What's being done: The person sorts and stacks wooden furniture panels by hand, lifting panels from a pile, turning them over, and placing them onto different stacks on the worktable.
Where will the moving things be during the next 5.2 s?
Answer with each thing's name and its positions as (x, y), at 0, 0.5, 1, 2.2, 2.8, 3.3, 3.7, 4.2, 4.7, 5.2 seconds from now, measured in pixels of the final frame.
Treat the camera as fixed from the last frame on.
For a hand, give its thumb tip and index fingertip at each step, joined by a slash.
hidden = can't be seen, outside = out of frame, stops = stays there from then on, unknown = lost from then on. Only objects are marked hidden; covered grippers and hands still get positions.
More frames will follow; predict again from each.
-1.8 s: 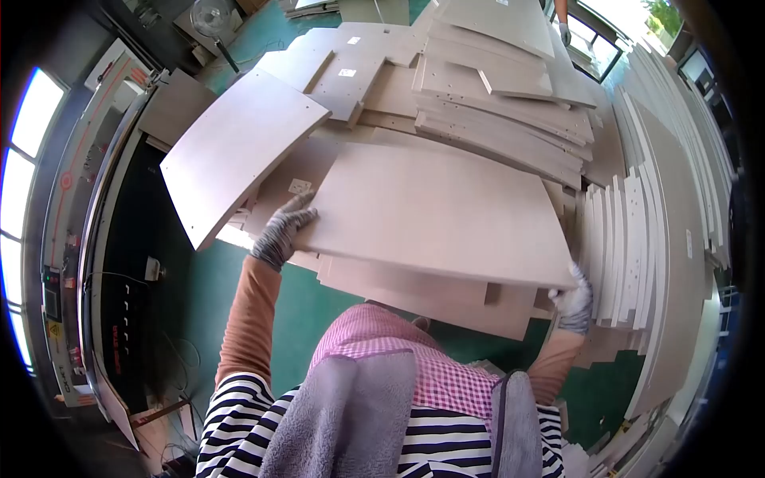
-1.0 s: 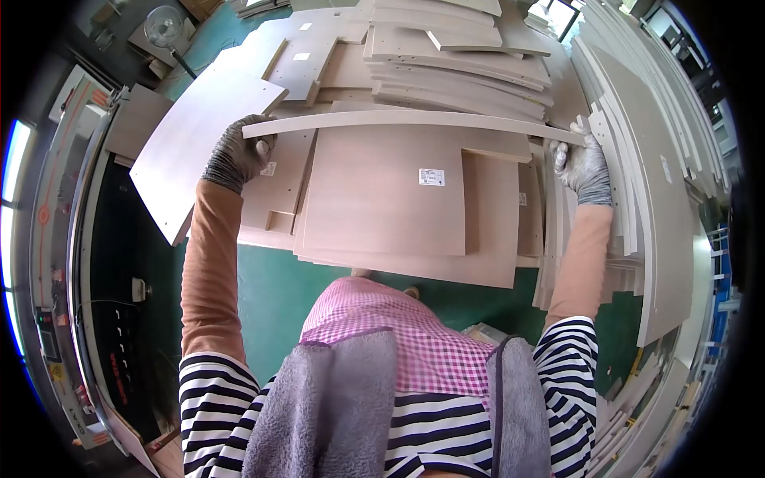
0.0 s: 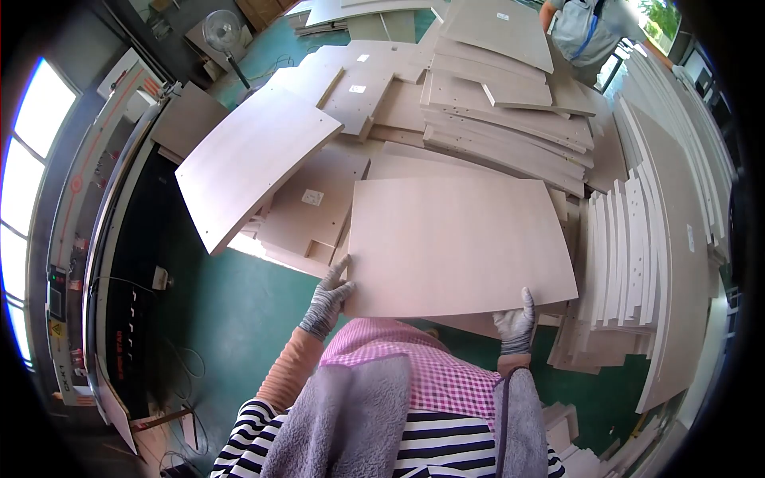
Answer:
plain rectangular wooden panel: (457, 245) (465, 248) (477, 244) (502, 213) (488, 215) (485, 232) (489, 222) (495, 183) (464, 236) (444, 259)
pair of L-shaped wooden panels: (412, 168) (412, 168) (412, 168) (360, 262) (344, 291) (367, 286) (405, 281) (401, 279) (397, 320) hidden
left hand: (353, 286)/(348, 260) (346, 280)/(337, 261) (385, 275)/(352, 241) (362, 291)/(355, 288) (313, 316)/(317, 314) (313, 310)/(320, 309) (314, 311)/(321, 309) (310, 306)/(317, 305) (297, 276)/(331, 290) (308, 276)/(332, 281)
right hand: (527, 290)/(516, 279) (511, 292)/(510, 282) (525, 297)/(526, 282) (554, 285)/(555, 270) (541, 285)/(543, 272) (521, 289)/(526, 277) (528, 252)/(531, 243) (575, 221)/(576, 222) (490, 280)/(494, 267) (453, 321)/(453, 312)

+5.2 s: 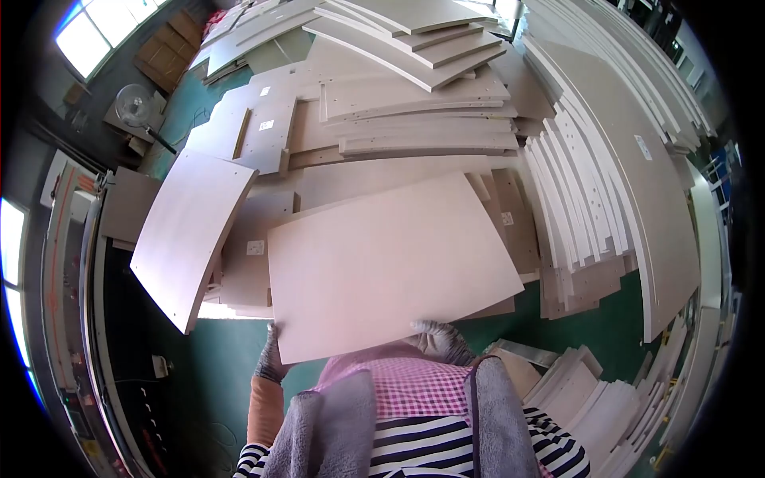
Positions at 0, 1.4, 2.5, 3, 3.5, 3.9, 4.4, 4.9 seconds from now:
plain rectangular wooden panel: (388, 265) (382, 252) (374, 253) (386, 249) (380, 219) (382, 209) (388, 205) (303, 222)
pair of L-shaped wooden panels: hidden (377, 332) hidden hidden (368, 306) (366, 303) (365, 328) (352, 355)
left hand: (271, 326)/(297, 321) (297, 317)/(309, 318) (285, 313)/(289, 310) (290, 318)/(294, 314) (309, 316)/(315, 315) (309, 339)/(311, 329) (316, 395)/(319, 386) (278, 417)/(300, 406)
right hand: (417, 323)/(414, 314) (459, 298)/(459, 313) (485, 263)/(504, 262) (494, 288)/(515, 276) (484, 231)/(486, 236) (495, 206)/(494, 210) (499, 217)/(510, 217) (423, 336)/(425, 330)

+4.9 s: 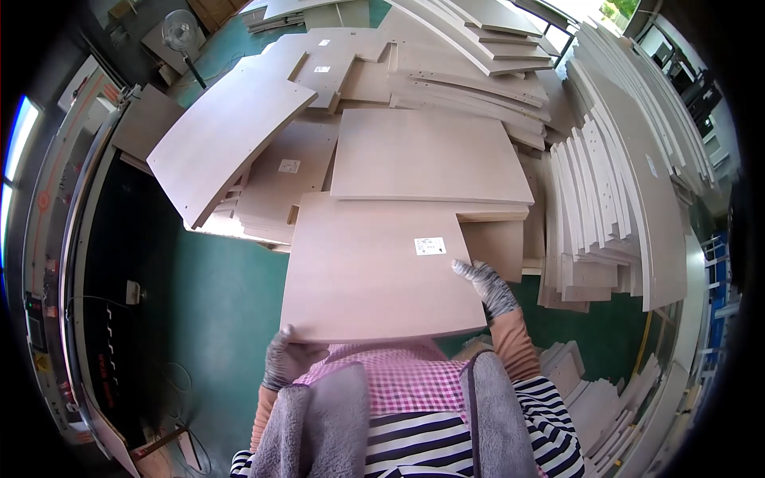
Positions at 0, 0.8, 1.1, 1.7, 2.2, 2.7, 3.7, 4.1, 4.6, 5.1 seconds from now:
pair of L-shaped wooden panels: (382, 269) (344, 294) (271, 281) (93, 292) (74, 252) (97, 175) (120, 73) (184, 46) (229, 51) (251, 75)
left hand: (284, 325)/(306, 321) (254, 333)/(273, 302) (206, 347)/(217, 302) (118, 398)/(120, 380) (73, 344)/(82, 336) (59, 237)/(68, 234) (100, 95)/(111, 90) (163, 53)/(172, 50) (207, 48)/(218, 48) (216, 88)/(219, 93)
right hand: (453, 265)/(450, 267) (431, 346)/(444, 321) (373, 355)/(396, 305) (134, 293)/(117, 286) (68, 230)/(69, 233) (100, 144)/(93, 148) (130, 68)/(138, 61) (198, 50)/(206, 49) (231, 69)/(241, 73) (227, 88)/(229, 96)

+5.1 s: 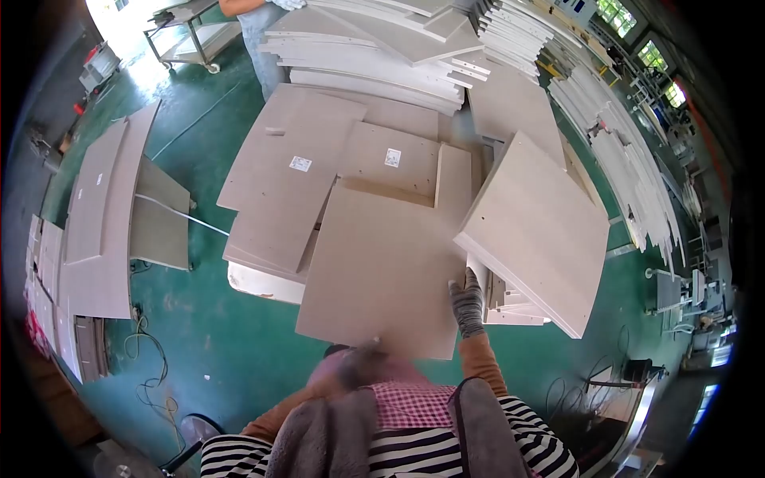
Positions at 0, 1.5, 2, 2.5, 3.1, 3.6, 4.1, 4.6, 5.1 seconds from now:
pair of L-shaped wooden panels: (385, 269) (393, 281) (398, 295) (391, 301) (345, 300) (297, 322) (277, 332) (272, 317) (244, 338)
stack of L-shaped wooden panels: (382, 190) (329, 262) (390, 288) (386, 295) (337, 294) (295, 310) (277, 312) (271, 303) (242, 330)
left hand: (380, 352)/(388, 344) (328, 315)/(330, 316) (333, 319)/(339, 319) (320, 341)/(326, 338) (273, 364)/(280, 359) (242, 400)/(256, 383) (242, 426)/(240, 388) (257, 406)/(257, 396) (220, 409)/(229, 396)
right hand: (451, 283)/(471, 268) (467, 314)/(465, 307) (466, 280)/(463, 276) (464, 295)/(458, 291) (436, 283)/(426, 275) (402, 279)/(390, 263) (382, 279)/(393, 246) (374, 268)/(356, 264) (307, 307)/(316, 287)

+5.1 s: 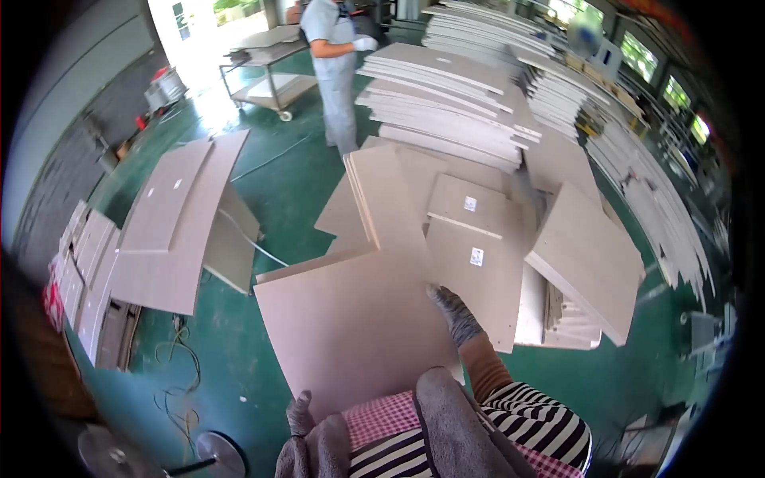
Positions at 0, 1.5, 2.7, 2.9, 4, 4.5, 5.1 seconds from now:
pair of L-shaped wooden panels: (359, 323) (469, 302) (478, 271) (481, 270) (478, 277) stops
stack of L-shaped wooden panels: (355, 317) (468, 298) (478, 273) (482, 271) hidden hidden hidden
square wooden panels with corner holes: (588, 261) (588, 261) (588, 261) (588, 261) (587, 263) (585, 264) (641, 263)
left hand: (306, 396)/(313, 389) (409, 310)/(416, 315) (427, 284)/(436, 291) (417, 293)/(425, 298) (537, 230)/(527, 225) (565, 220)/(552, 232) (659, 240)/(649, 246)
right hand: (429, 291)/(431, 280) (517, 309)/(518, 311) (518, 313)/(518, 307) (529, 299)/(526, 296) (640, 316)/(633, 318) (632, 287)/(623, 289) (675, 284)/(664, 283)

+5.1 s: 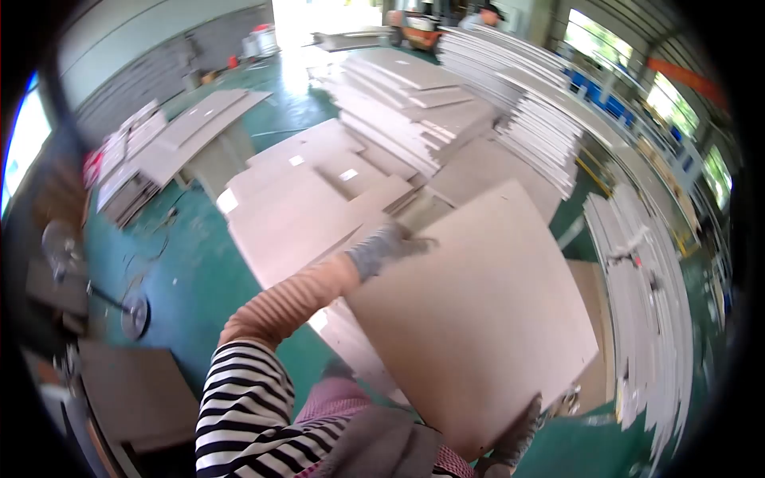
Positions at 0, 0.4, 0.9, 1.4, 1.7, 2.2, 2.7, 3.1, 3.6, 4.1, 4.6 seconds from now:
square wooden panels with corner holes: (484, 317) (546, 366) (574, 329) (571, 270) (554, 246) (537, 218) (505, 192) (520, 188) (515, 183) stops
left hand: (442, 244)/(431, 253) (538, 335)/(509, 322) (554, 293)/(539, 295) (533, 248)/(524, 254) (530, 238)/(525, 241) (523, 233)/(521, 238) (504, 225)/(497, 228) (535, 236)/(515, 217) (529, 241)/(515, 214) (535, 255)/(529, 233) (526, 281)/(519, 261)
right hand: (542, 400)/(526, 385) (592, 422)/(577, 413) (628, 372)/(613, 366) (634, 285)/(619, 287) (600, 246)/(594, 255) (572, 193)/(569, 202) (538, 168)/(538, 169) (555, 206)/(561, 193) (556, 208)/(559, 199) (565, 232)/(567, 221) (558, 258)/(555, 245)

